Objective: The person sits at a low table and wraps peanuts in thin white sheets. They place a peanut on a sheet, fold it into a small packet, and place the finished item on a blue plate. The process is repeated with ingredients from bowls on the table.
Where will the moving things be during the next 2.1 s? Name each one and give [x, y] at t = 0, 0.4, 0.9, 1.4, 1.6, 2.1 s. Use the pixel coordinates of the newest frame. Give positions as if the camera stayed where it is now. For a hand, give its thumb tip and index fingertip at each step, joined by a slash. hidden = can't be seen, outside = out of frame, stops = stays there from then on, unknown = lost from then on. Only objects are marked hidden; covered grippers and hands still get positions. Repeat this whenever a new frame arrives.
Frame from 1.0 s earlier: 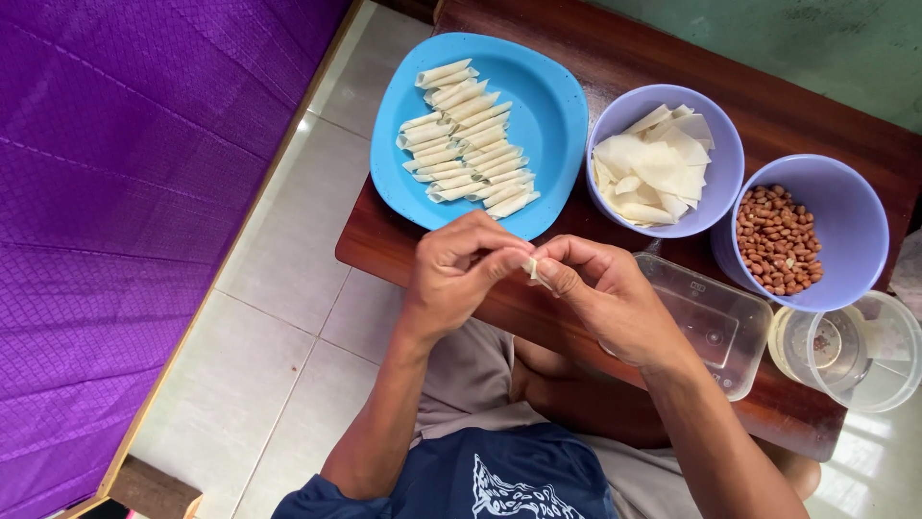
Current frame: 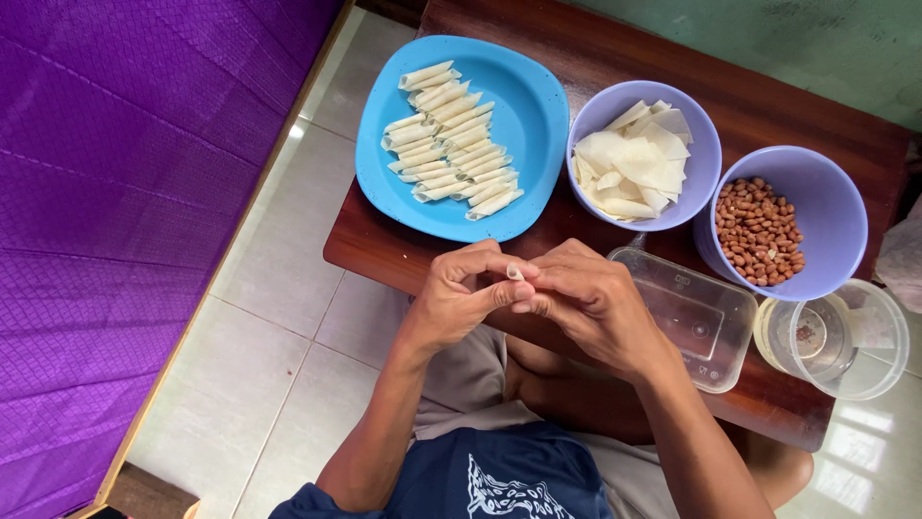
small rolled white wrapper packet: [514, 274] [544, 260] [530, 261] [458, 216] [430, 216] [434, 215]
left hand: [540, 293]/[539, 275] [501, 263]/[505, 249] [512, 270]/[516, 266] [432, 230]/[438, 228] [417, 208]/[422, 201] [423, 206]/[430, 190]
right hand: [515, 300]/[510, 287] [532, 271]/[520, 261] [519, 275]/[506, 251] [473, 218]/[466, 215] [456, 203]/[460, 217] [463, 196]/[465, 215]

